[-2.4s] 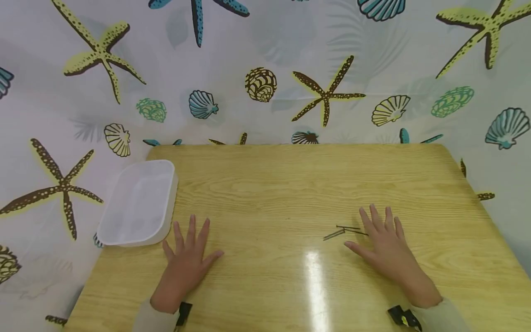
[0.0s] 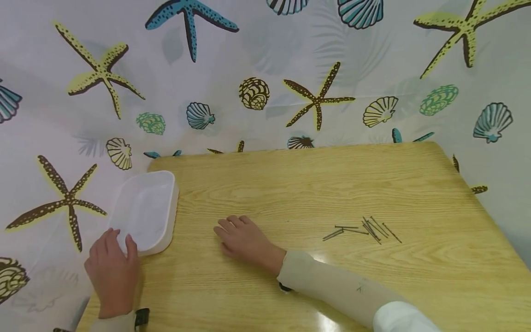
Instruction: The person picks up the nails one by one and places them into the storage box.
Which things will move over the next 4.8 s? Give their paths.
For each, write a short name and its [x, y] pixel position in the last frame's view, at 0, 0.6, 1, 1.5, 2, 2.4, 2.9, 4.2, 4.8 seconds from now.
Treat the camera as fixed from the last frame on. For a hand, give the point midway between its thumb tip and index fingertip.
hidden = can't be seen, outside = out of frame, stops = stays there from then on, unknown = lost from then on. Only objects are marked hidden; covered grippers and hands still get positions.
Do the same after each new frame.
white plastic storage box: [144, 212] [144, 212] [145, 213] [146, 212] [160, 208] [175, 205] [197, 201] [262, 195] [280, 195]
left hand: [132, 232] [119, 232] [122, 227] [119, 228] [131, 221] [144, 214] [167, 205] [230, 189] [248, 183]
right hand: [224, 231] [193, 230] [177, 227] [176, 233] [184, 233] [193, 234] [209, 231] [260, 228] [271, 228]

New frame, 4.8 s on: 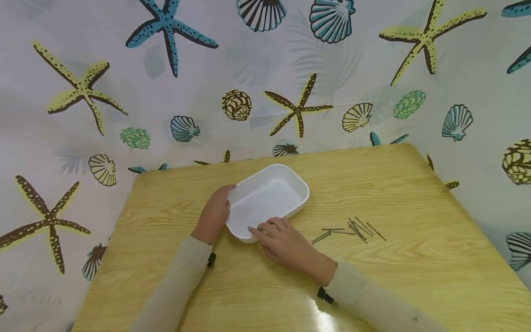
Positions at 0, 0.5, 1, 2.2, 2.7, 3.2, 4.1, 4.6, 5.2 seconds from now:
white plastic storage box: [266, 202] [274, 202] [280, 201] [285, 199] stops
left hand: [234, 191] [243, 188] [251, 185] [258, 179] [245, 184] [242, 189] stops
right hand: [258, 234] [267, 231] [317, 179] [316, 173] [316, 173] [314, 171] stops

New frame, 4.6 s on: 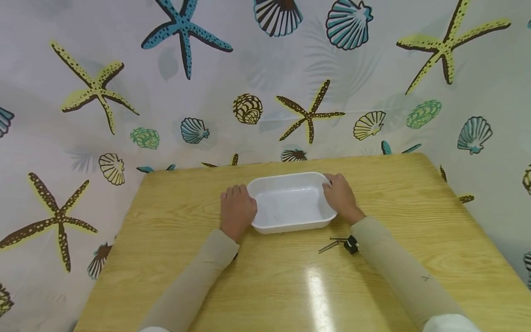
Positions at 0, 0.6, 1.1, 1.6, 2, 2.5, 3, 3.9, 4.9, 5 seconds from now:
right hand: [323, 178] [323, 176] [341, 179] [364, 201] [376, 224] [383, 238] [385, 242] [383, 242] [383, 238] [382, 237]

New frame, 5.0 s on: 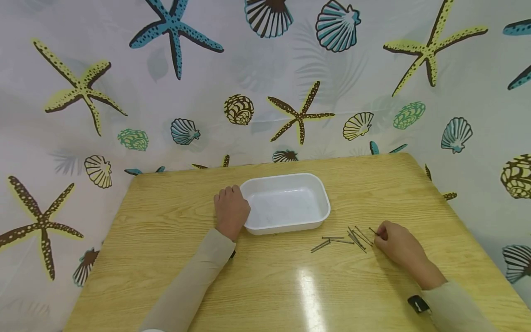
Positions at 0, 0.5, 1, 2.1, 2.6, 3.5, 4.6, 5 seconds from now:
dark metal nail: [377, 233] [375, 229] [368, 221] [326, 197] [306, 194] [292, 192] stops
right hand: [372, 234] [372, 228] [365, 220] [326, 198] [308, 195] [294, 192] stops

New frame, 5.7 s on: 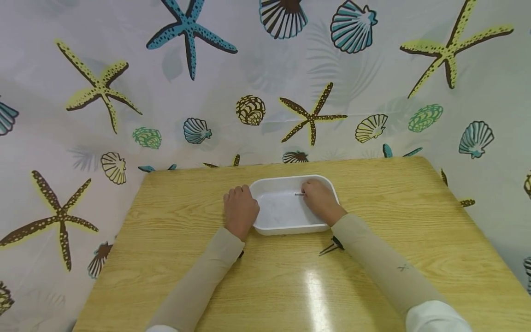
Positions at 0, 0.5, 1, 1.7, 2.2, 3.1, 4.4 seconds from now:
right hand: [304, 192] [304, 188] [328, 192] [369, 211] [374, 226] [373, 238] [374, 231]

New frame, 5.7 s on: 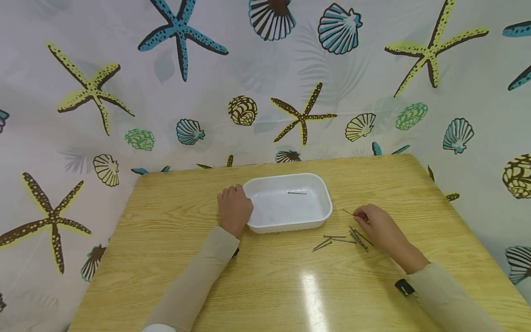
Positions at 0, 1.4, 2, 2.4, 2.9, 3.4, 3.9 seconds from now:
dark metal nail: [350, 213] [298, 212] [293, 214] [292, 214] [290, 221] hidden hidden
right hand: [352, 215] [302, 212] [297, 213] [296, 213] [294, 217] stops

